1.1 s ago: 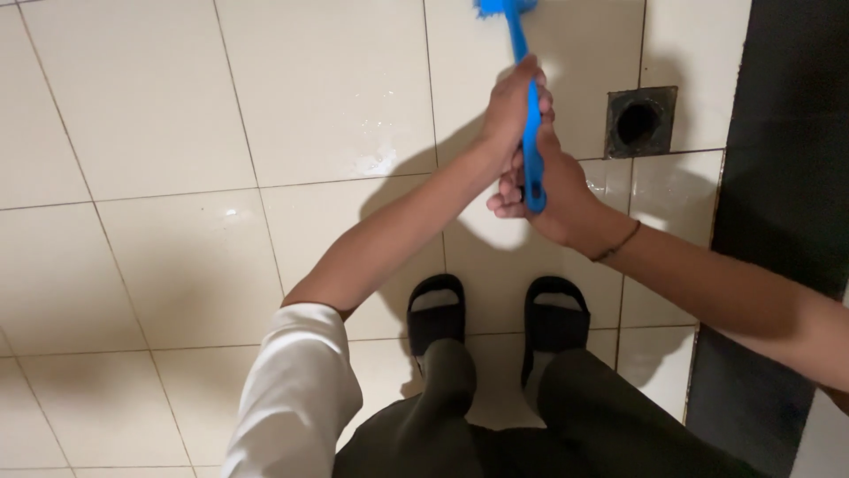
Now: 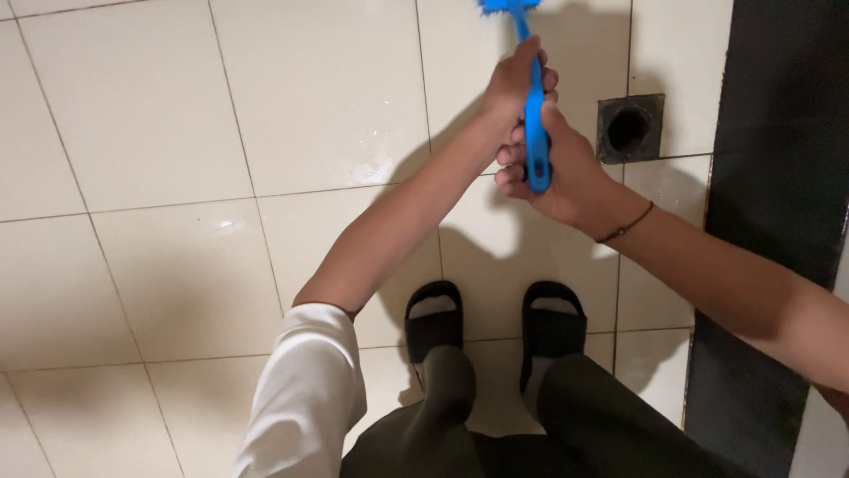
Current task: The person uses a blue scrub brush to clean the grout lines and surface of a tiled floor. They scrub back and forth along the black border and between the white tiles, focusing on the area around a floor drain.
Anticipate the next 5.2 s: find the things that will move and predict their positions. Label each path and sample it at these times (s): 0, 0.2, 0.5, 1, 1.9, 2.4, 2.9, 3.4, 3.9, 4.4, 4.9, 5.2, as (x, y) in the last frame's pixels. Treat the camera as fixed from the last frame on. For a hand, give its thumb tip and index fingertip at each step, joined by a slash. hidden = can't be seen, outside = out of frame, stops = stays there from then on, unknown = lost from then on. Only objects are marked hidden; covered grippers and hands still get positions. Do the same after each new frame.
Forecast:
blue scrub brush: (535, 70) (530, 105) (509, 143) (478, 39) (445, 44) (452, 169) (437, 54) (455, 180) (443, 75) (463, 164) (442, 83) (441, 87)
left hand: (537, 39)/(543, 63) (533, 77)/(538, 101) (509, 118)/(518, 142) (479, 3)/(489, 30) (447, 10)/(456, 34) (451, 139)/(465, 155) (438, 20)/(449, 44) (452, 149)/(466, 168) (446, 43)/(456, 67) (462, 131)/(474, 154) (435, 62)/(466, 73) (436, 64)/(461, 78)
right hand: (554, 101)/(521, 141) (546, 132)/(512, 172) (522, 171)/(489, 214) (494, 59)/(469, 98) (465, 61)/(441, 111) (473, 197)/(448, 237) (456, 71)/(431, 117) (473, 207)/(451, 250) (459, 106)/(440, 142) (487, 194)/(466, 235) (461, 99)/(433, 137) (449, 113)/(427, 143)

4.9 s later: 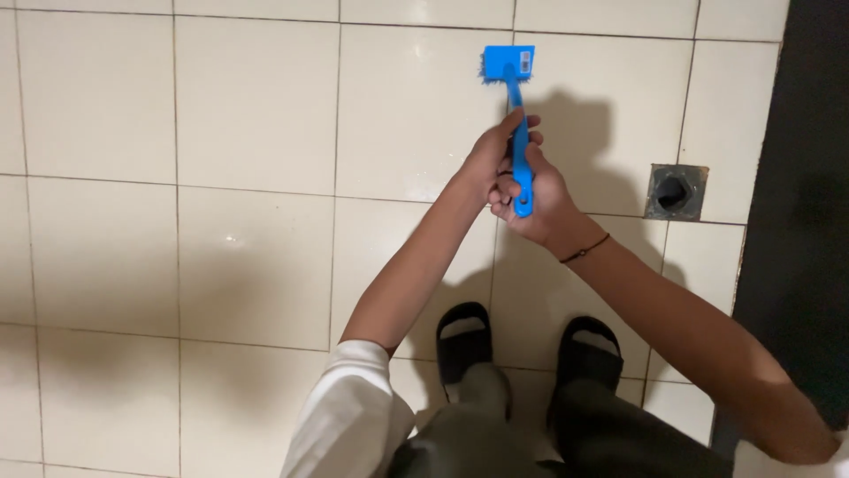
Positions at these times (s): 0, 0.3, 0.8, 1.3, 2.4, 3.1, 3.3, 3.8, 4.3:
blue scrub brush: (520, 126) (518, 129) (518, 133) (514, 96) (501, 81) (512, 72) (506, 70) (501, 50) (499, 9)
left hand: (517, 109)/(538, 123) (514, 111)/(531, 127) (517, 114)/(529, 127) (515, 79)/(523, 101) (498, 63)/(517, 84) (517, 49)/(533, 65) (511, 51)/(529, 69) (507, 36)/(515, 50) outside/(511, 23)
right hand: (535, 141)/(507, 167) (526, 150)/(504, 171) (529, 151)/(503, 174) (528, 116)/(499, 140) (509, 102)/(480, 128) (529, 89)/(496, 115) (520, 89)/(491, 107) (517, 77)/(488, 82) (510, 30)/(487, 41)

